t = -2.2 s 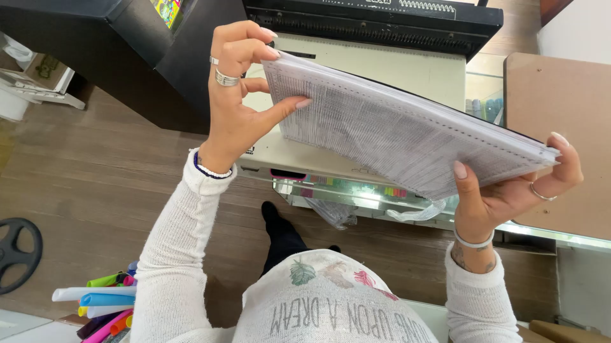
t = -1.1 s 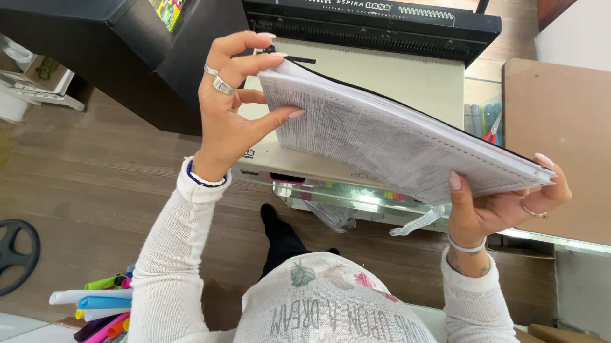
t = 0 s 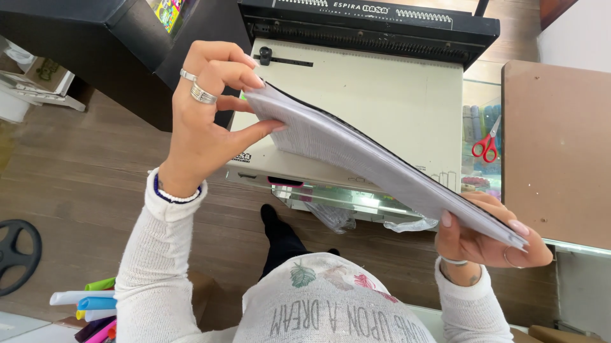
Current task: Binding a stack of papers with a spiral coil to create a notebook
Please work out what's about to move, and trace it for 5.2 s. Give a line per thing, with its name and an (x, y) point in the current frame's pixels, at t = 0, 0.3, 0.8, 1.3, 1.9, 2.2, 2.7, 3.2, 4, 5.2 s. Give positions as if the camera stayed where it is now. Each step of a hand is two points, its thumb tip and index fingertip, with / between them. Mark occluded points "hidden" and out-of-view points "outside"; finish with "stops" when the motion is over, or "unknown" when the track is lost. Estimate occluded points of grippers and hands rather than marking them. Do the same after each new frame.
stack of punched printed papers with plastic covers: (377, 164) (377, 167) (378, 171) (376, 172) (375, 166) (380, 161) (387, 151) (391, 153) (388, 146) (366, 147)
clear plastic spiral binding coil: (412, 226) (407, 226) (413, 230) (406, 229) (412, 229) (407, 227) (414, 232) (407, 228) (406, 225) (395, 218)
left hand: (288, 119)/(257, 84) (286, 124)/(242, 84) (284, 122)/(258, 107) (280, 125)/(266, 104) (280, 115)/(264, 90) (285, 119)/(266, 96) (288, 110)/(273, 89) (289, 109)/(270, 95) (296, 107)/(294, 94) (274, 144)/(269, 105)
right hand: (453, 213)/(505, 238) (450, 212)/(503, 239) (450, 214)/(504, 238) (447, 216)/(501, 243) (452, 210)/(506, 229) (454, 204)/(507, 207) (460, 195)/(528, 189) (462, 193)/(516, 190) (439, 191)/(503, 182) (424, 180)/(477, 165)

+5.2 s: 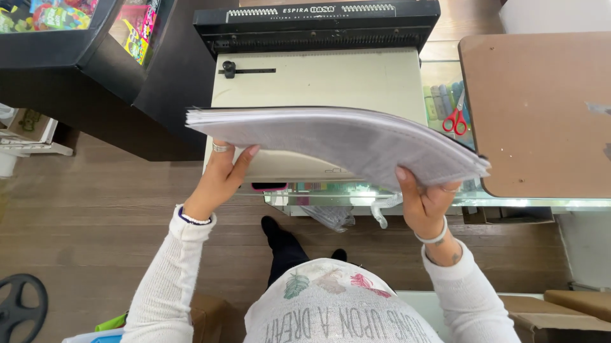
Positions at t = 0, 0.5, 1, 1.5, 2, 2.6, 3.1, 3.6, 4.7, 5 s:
stack of punched printed papers with plastic covers: (339, 143) (327, 137) (331, 133) (332, 119) (322, 142) (332, 155) (331, 154) (330, 154) (334, 150) (332, 148)
clear plastic spiral binding coil: (379, 207) (388, 209) (386, 212) (393, 202) (380, 227) (384, 247) (370, 244) (378, 243) (381, 248) (383, 242)
left hand: (254, 155)/(241, 119) (262, 141)/(247, 107) (258, 137)/(247, 100) (266, 143)/(246, 101) (374, 209)/(381, 190) (378, 209)/(380, 205) (382, 208)/(381, 207) (380, 214)/(381, 215) (389, 209)/(385, 213) (382, 216)/(383, 210)
right hand: (400, 166)/(443, 142) (394, 140)/(463, 114) (416, 138)/(476, 123) (419, 133)/(449, 104) (395, 131)/(407, 112) (379, 233)/(388, 214) (378, 227)/(382, 223) (382, 221)/(382, 232) (393, 213)/(395, 220) (392, 212)/(396, 218)

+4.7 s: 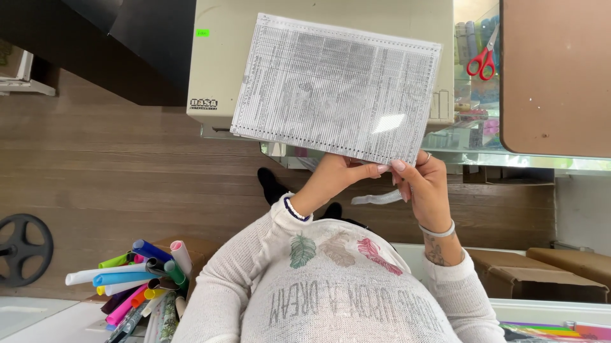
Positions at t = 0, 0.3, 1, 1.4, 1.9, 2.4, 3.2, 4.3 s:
clear plastic spiral binding coil: (379, 198) (381, 192) (367, 201) (400, 185) (382, 187) (403, 170) (402, 170) (397, 183)
left hand: (394, 157)/(388, 162) (384, 164)/(386, 158) (381, 162)/(378, 158) (392, 167)/(386, 156) (381, 156)/(384, 155) (388, 153)/(390, 149) (391, 154)/(391, 152) (405, 151)/(393, 137)
right hand: (396, 162)/(396, 170) (394, 162)/(398, 168) (399, 153)/(393, 174) (395, 162)/(399, 166) (394, 160)/(391, 168) (403, 164)/(403, 173) (399, 156)/(398, 176) (387, 174)/(397, 170)

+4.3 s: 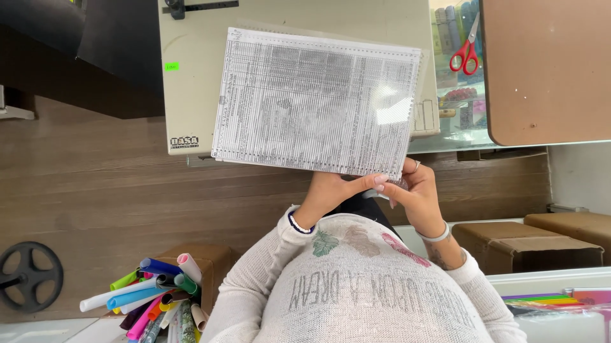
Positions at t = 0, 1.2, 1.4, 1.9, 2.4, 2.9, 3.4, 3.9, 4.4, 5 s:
clear plastic spiral binding coil: (385, 191) (375, 191) (376, 193) (378, 197) (386, 187) (406, 183) (402, 176) (386, 180) (389, 181) (399, 174)
left hand: (387, 168)/(375, 152) (371, 163)/(370, 162) (373, 167)/(372, 167) (380, 171)/(363, 153) (381, 192)/(370, 172) (383, 159)/(366, 150) (384, 156)/(370, 148) (376, 174)/(368, 162) (380, 170)/(368, 161) (376, 160)/(367, 172)
right hand: (374, 185)/(384, 178) (373, 180)/(384, 182) (369, 174)/(377, 184) (380, 177)/(387, 195) (380, 177)/(386, 186) (378, 194)/(388, 172) (378, 177)/(384, 175) (379, 166)/(378, 186) (381, 175)/(383, 169) (370, 178)/(376, 169)

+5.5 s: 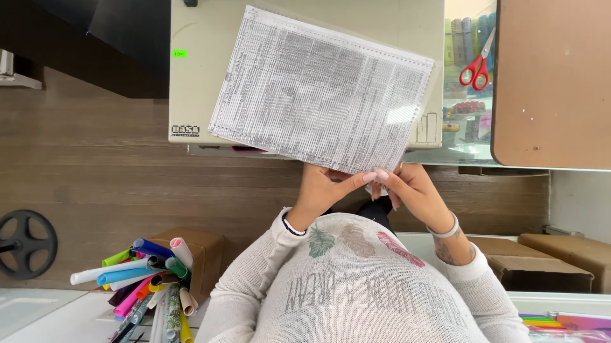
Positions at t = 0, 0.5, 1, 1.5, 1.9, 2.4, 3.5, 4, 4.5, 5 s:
stack of punched printed papers with plastic covers: (322, 92) (323, 94) (322, 94) (326, 95) (323, 97) (328, 99) (330, 104) stops
clear plastic spiral binding coil: (376, 190) (384, 194) (396, 187) (382, 191) (404, 182) (433, 190) (435, 176) (430, 177) (435, 179) (433, 183)
left hand: (376, 174)/(364, 157) (378, 184)/(369, 169) (372, 170)/(365, 174) (381, 187)/(367, 173) (377, 170)/(367, 158) (383, 167)/(381, 186) (392, 166)/(386, 190) (395, 173)/(383, 173) (387, 163)/(380, 192) (390, 163)/(380, 167)
right hand: (377, 172)/(377, 195) (374, 179)/(377, 193) (372, 188)/(376, 178) (383, 169)/(385, 178) (389, 186)/(407, 175) (386, 190)/(397, 176) (396, 179)/(402, 164) (399, 173)/(404, 197) (394, 166)/(395, 184) (392, 178)/(395, 177)

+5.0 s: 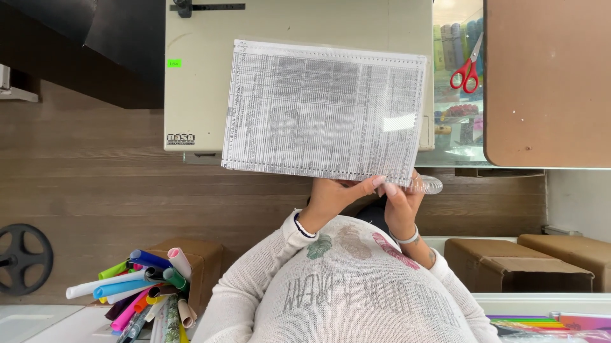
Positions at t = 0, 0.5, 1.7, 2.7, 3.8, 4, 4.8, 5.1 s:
stack of punched printed papers with plastic covers: (325, 111) (326, 113) (327, 109) (322, 126) (323, 117) (326, 109) stops
clear plastic spiral binding coil: (427, 185) (432, 184) (422, 177) (415, 181) (433, 195) (429, 186) (430, 195) (437, 193)
left hand: (383, 166)/(373, 171) (384, 196)/(376, 181) (378, 163)/(376, 189) (390, 194)/(371, 187) (382, 186)/(375, 183) (379, 175)/(378, 181) (381, 183)/(377, 184) (375, 173)/(369, 196)
right hand: (386, 181)/(390, 180) (394, 164)/(397, 180) (380, 172)/(380, 176) (385, 178)/(384, 166) (388, 181)/(394, 172) (377, 187)/(389, 175) (391, 189)/(399, 174) (387, 188)/(393, 177)

